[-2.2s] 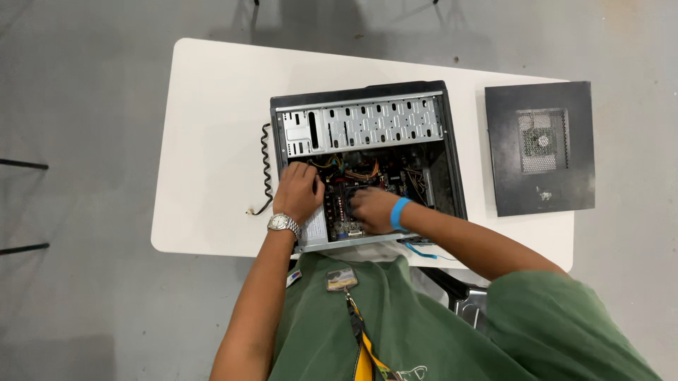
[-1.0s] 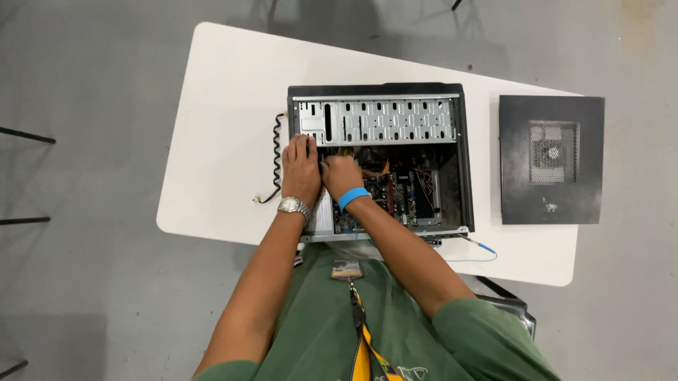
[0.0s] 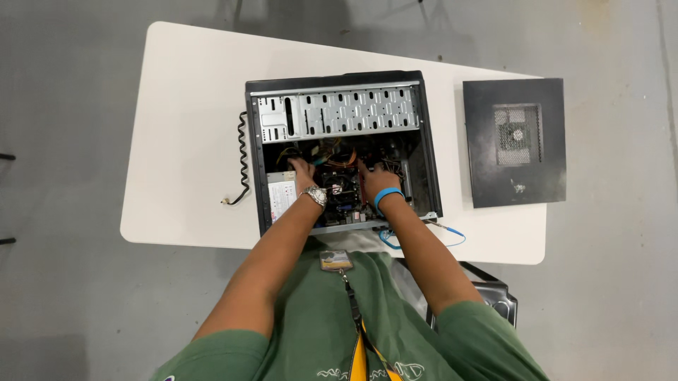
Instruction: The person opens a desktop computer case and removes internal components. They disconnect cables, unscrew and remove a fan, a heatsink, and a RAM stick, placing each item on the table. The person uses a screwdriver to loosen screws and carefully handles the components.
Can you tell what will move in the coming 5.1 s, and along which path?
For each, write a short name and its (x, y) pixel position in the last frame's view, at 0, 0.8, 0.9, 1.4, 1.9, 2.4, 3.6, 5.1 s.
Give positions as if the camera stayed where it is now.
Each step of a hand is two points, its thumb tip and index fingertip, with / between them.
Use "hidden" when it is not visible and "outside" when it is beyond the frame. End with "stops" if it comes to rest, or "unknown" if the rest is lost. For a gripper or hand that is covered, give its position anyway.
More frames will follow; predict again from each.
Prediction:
black RAM stick: hidden hidden hidden hidden hidden hidden (343, 165) (217, 173)
left hand: (308, 192)/(308, 176) (303, 190)/(298, 180) (309, 194)/(302, 182) (306, 189)/(299, 179) (296, 189)/(299, 179) (296, 188)/(292, 172) (322, 191)/(319, 176) (215, 206)/(228, 144)
right hand: (369, 183)/(358, 162) (361, 179)/(357, 166) (360, 180)/(356, 165) (360, 175)/(356, 167) (357, 168)/(355, 162) (356, 169)/(354, 165) (380, 166)/(373, 166) (373, 213)/(375, 211)

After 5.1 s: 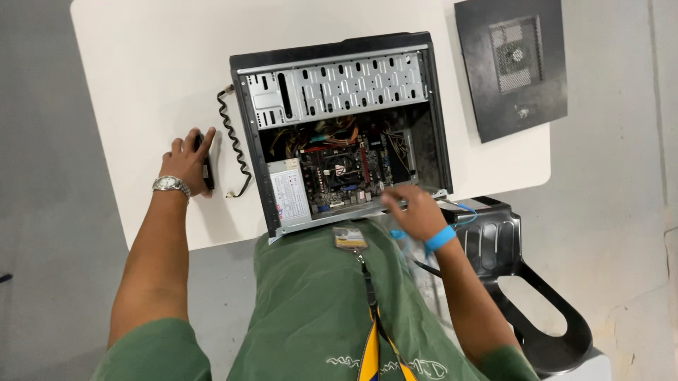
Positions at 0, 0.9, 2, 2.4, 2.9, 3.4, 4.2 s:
silver coin cell battery: hidden hidden (370, 168) (370, 168) hidden hidden (196, 210)
left hand: (209, 199)/(214, 129) (284, 181)/(254, 154) (289, 175)/(259, 153) (289, 174)/(260, 152) (288, 177)/(260, 154) (277, 189)/(311, 189) (205, 209)/(198, 203)
right hand: (382, 198)/(384, 194) (367, 174)/(376, 169) (382, 168)/(382, 165) (378, 169)/(371, 163) (375, 171)/(376, 169) (309, 215)/(307, 203) (453, 207)/(462, 188)

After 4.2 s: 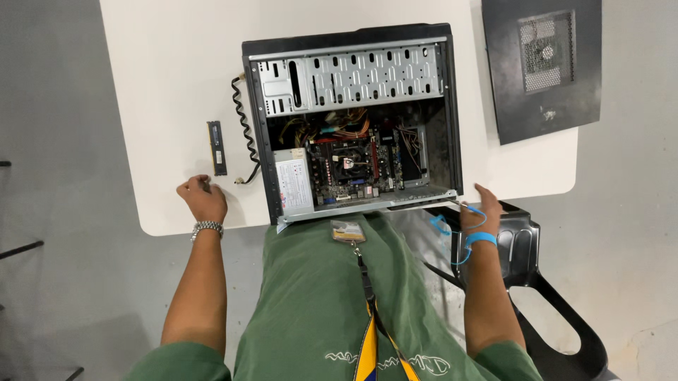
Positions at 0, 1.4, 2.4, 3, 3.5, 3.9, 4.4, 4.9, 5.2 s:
screwdriver with dark handle: hidden (428, 236) (446, 214) (404, 145) (398, 141) (383, 150) (389, 145) (382, 151) (382, 138)
left hand: (213, 185)/(207, 179) (278, 323)/(275, 320) (332, 255)/(336, 248) (338, 195)/(344, 189) (365, 166)/(369, 141) (375, 161)/(390, 136) (384, 151)/(389, 145) (391, 150)/(379, 150) (371, 146)/(372, 142)
right hand: (465, 203)/(476, 183) (439, 255)/(444, 244) (453, 220)/(453, 197) (402, 145)/(404, 133) (390, 150)/(401, 129) (378, 166)/(375, 141) (379, 137)/(374, 138) (386, 117)/(387, 159) (372, 119)/(376, 143)

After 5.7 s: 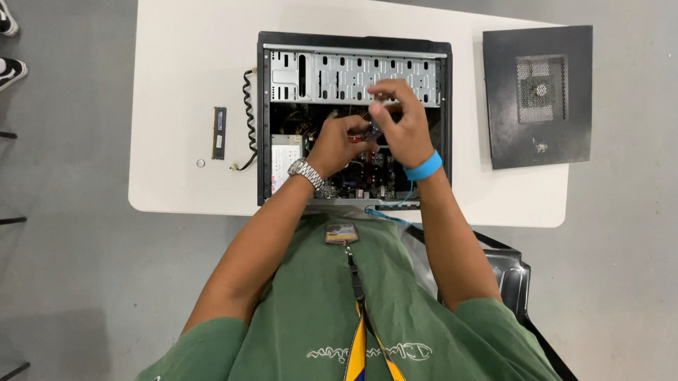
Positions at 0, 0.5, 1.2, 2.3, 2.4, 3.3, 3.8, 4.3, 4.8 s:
screwdriver with dark handle: (371, 131) (381, 128) (372, 134) (387, 121) (382, 123) (412, 170) (410, 175) (407, 176) (369, 163)
left hand: (378, 146)/(371, 133) (382, 146)/(379, 124) (385, 150)/(382, 116) (380, 141)/(384, 113) (379, 137)/(385, 119) (357, 157)/(359, 154) (352, 142)/(352, 143) (339, 175)/(340, 172) (358, 169)/(376, 145)
right hand: (372, 99)/(368, 90) (369, 128)/(378, 111) (384, 126)/(385, 112) (383, 121)/(387, 100) (374, 126)/(377, 102) (423, 174)/(438, 158) (412, 185)/(420, 159) (412, 182)/(427, 167) (374, 172)/(370, 150)

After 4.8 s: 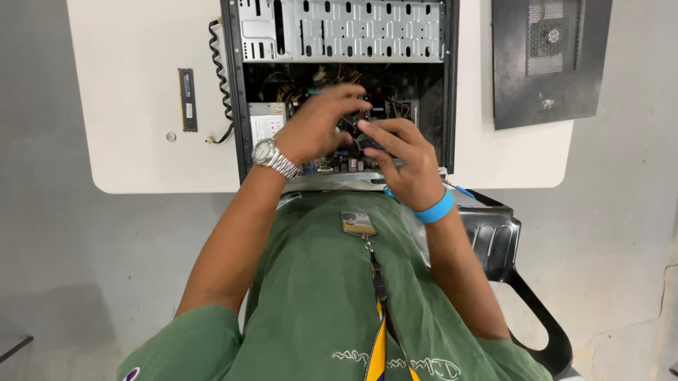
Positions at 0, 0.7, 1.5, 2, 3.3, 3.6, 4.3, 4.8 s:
screwdriver with dark handle: (360, 132) (369, 134) (360, 133) (377, 136) (367, 137) (371, 141) (377, 132) (374, 130)
left hand: (348, 138)/(368, 108) (375, 141)/(379, 118) (371, 143)/(375, 129) (379, 157)/(382, 124) (378, 155)/(380, 134) (367, 155)/(373, 138) (380, 148)/(384, 127) (376, 145)/(389, 120)
right hand: (368, 146)/(362, 119) (368, 147)/(373, 117) (359, 150)/(358, 119) (378, 137)/(375, 118) (366, 162)/(368, 135) (361, 161)/(359, 130) (381, 137)/(363, 114) (369, 142)/(376, 101)

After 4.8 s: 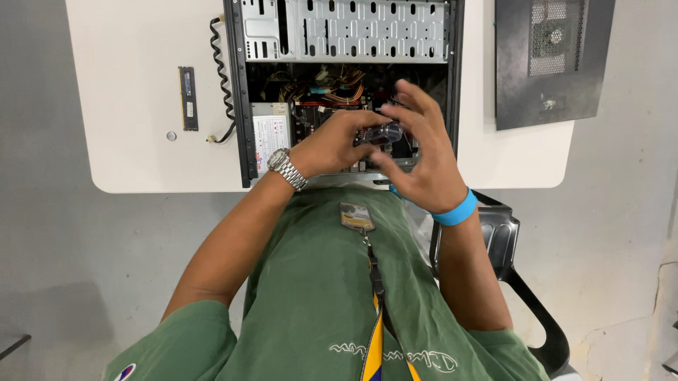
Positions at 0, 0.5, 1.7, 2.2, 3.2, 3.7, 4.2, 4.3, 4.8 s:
screwdriver with dark handle: (377, 134) (404, 133) (347, 139) (338, 148) (329, 145) (332, 138) (334, 147) (329, 149) (328, 144)
left hand: (379, 150)/(393, 125) (341, 142)/(349, 128) (342, 145)/(354, 130) (334, 156)/(350, 136) (326, 156)/(331, 136) (329, 153)/(332, 131) (332, 154)/(333, 131) (335, 158)/(328, 137) (333, 150)/(335, 129)
right hand: (374, 149)/(382, 108) (399, 135)/(413, 113) (346, 144)/(335, 117) (341, 154)/(324, 135) (332, 151)/(321, 134) (336, 142)/(326, 123) (333, 157)/(325, 136) (328, 155)/(320, 136) (335, 149)/(322, 136)

